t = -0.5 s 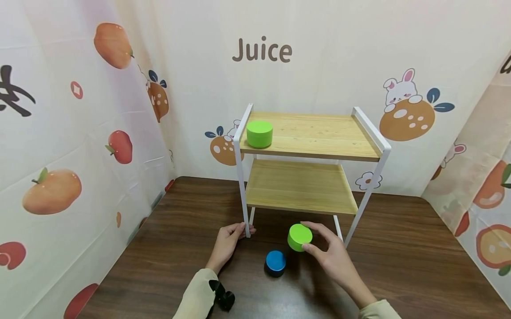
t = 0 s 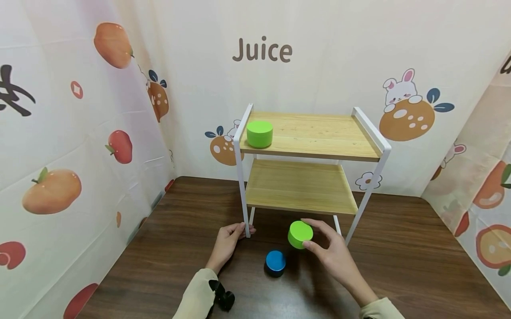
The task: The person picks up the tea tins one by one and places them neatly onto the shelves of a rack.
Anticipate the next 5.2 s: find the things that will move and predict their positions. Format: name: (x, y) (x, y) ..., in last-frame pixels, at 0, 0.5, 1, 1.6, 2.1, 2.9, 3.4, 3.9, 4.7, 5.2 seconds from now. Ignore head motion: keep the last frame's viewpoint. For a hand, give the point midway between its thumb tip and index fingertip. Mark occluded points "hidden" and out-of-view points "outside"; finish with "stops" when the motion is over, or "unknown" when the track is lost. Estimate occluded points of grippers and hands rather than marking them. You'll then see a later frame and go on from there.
round green tea tin: (300, 235) (300, 229) (301, 225) (301, 220) (302, 219) (303, 212) (304, 208) (304, 205) (304, 197) (305, 189)
right hand: (303, 232) (303, 227) (304, 222) (304, 218) (305, 216) (305, 209) (305, 204) (307, 202) (307, 193) (307, 186)

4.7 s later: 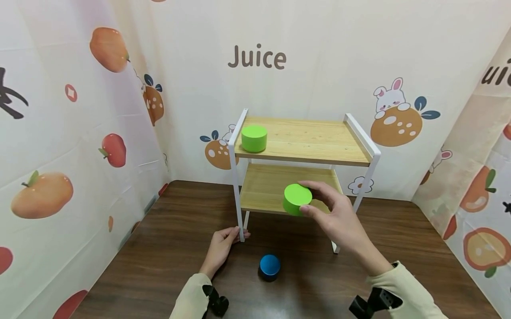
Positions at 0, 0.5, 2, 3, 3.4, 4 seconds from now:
round green tea tin: (297, 199) (298, 192) (299, 156) (300, 142) stops
right hand: (300, 196) (300, 188) (301, 150) (302, 135) stops

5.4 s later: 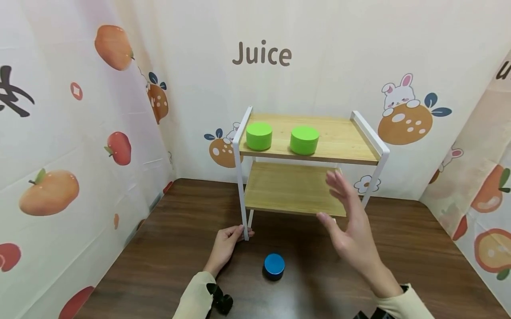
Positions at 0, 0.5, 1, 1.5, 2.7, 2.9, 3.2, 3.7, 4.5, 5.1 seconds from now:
right hand: (326, 193) (306, 238) (287, 262) (279, 265) stops

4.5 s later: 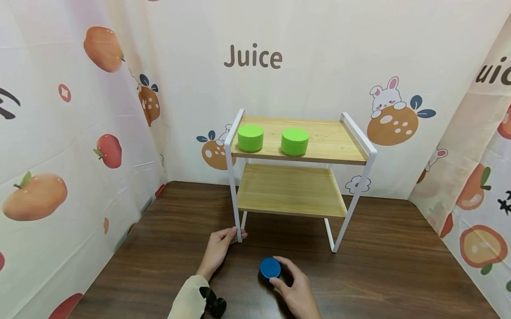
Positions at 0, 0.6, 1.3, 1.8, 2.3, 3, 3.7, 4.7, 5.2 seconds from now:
round blue tea tin: (270, 269) (270, 270) (273, 271) (273, 270) (273, 270) (274, 271) (277, 267) (288, 254) (293, 247)
right hand: (270, 269) (270, 269) (273, 269) (274, 269) (274, 267) (274, 268) (279, 266) (289, 251) (294, 245)

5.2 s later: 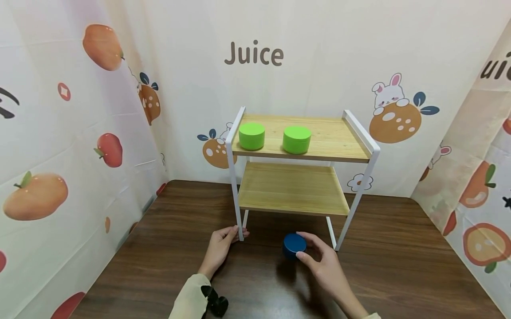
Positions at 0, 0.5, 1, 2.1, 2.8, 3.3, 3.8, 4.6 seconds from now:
round blue tea tin: (295, 246) (300, 239) (305, 233) (311, 215) (315, 205) (320, 195) (327, 183) (336, 162)
right hand: (296, 244) (302, 236) (308, 230) (315, 212) (320, 201) (325, 191) (334, 178) (344, 154)

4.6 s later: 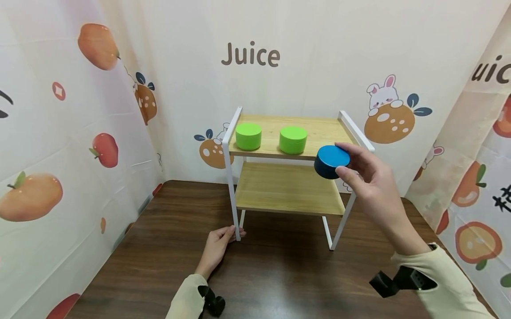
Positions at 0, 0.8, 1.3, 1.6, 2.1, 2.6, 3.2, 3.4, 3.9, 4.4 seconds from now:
round blue tea tin: (331, 162) (341, 137) (340, 135) (339, 135) (336, 139) stops
right hand: (339, 155) (346, 130) (346, 126) (345, 126) (341, 129) (342, 130) (344, 128) (346, 129) (348, 138) (357, 173)

